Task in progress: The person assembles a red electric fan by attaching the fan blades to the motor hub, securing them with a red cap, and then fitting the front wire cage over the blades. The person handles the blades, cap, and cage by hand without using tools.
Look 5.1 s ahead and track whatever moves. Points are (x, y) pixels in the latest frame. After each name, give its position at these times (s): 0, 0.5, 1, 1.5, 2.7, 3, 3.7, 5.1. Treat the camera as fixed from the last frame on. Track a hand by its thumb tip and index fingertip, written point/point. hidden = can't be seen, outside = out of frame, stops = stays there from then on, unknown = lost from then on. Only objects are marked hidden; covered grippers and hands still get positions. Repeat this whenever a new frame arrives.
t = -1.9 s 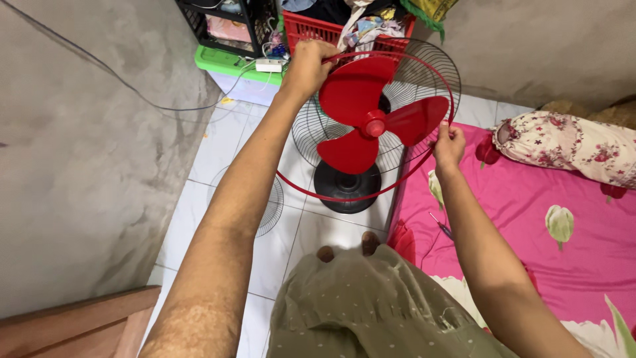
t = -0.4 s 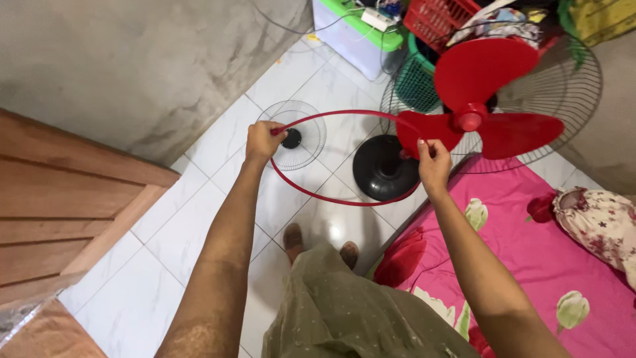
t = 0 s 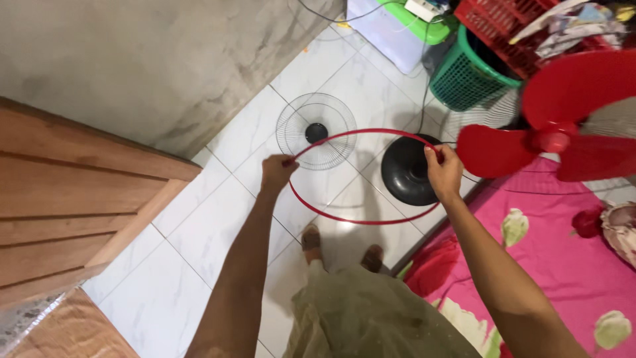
red plastic rim ring: (365, 176) (333, 191) (329, 176) (324, 174) (306, 179) (308, 178) (313, 178) (320, 148)
black wire front fan cage: (316, 132) (316, 132) (316, 132) (316, 132) (316, 132) (303, 169) (314, 175) (324, 177)
left hand: (298, 164)/(293, 158) (274, 182)/(267, 169) (265, 208)/(263, 206) (271, 203)/(271, 201) (271, 205)/(266, 207) (272, 203)/(269, 204) (282, 195)/(278, 196) (266, 158)/(272, 165)
right hand: (428, 147)/(432, 153) (392, 157)/(389, 166) (394, 164)/(385, 173) (378, 170)/(371, 177) (343, 175)/(344, 181) (344, 177)/(346, 183) (347, 194)/(342, 185) (365, 187)/(368, 188)

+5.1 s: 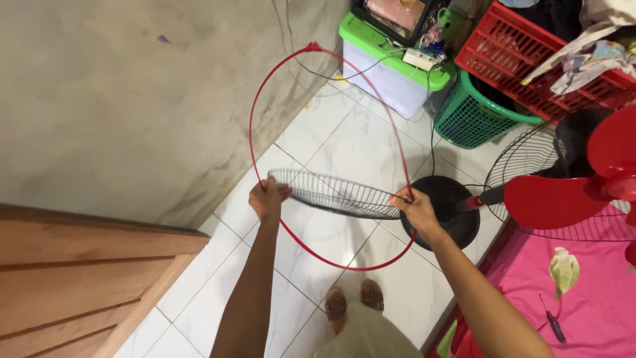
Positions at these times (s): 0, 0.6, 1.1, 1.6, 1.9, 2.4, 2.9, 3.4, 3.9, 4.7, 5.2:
red plastic rim ring: (333, 159) (361, 136) (476, 120) (621, 135) outside outside outside (586, 155) (581, 193) outside outside
black wire front fan cage: (336, 196) (370, 143) (473, 144) outside outside outside outside (614, 210) (607, 212) outside outside
left hand: (270, 177)/(278, 185) (242, 152)/(243, 154) (337, 84)/(309, 112) (472, 60)/(429, 84) (499, 47)/(506, 46) (576, 112)/(568, 111) (506, 158)/(495, 146) (442, 202)/(409, 184) (423, 222)/(399, 211) (561, 146)/(566, 135) (573, 134)/(578, 125)
right hand: (390, 199)/(394, 200) (459, 194)/(466, 201) (577, 237)/(575, 246) outside outside outside outside outside outside outside outside

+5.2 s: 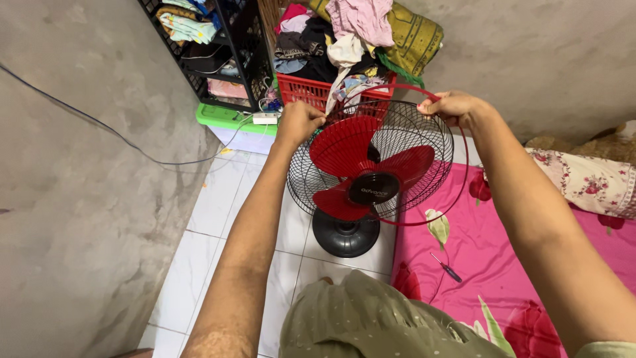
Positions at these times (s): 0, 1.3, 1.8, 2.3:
red plastic rim ring: (397, 155) (401, 160) (403, 167) (405, 163)
left hand: (322, 120)/(323, 113) (338, 125)/(331, 118) (341, 120)/(335, 113) (341, 119)/(335, 111)
right hand: (418, 108)/(425, 107) (423, 117)/(428, 117) (434, 114)/(433, 103) (466, 117)/(461, 113)

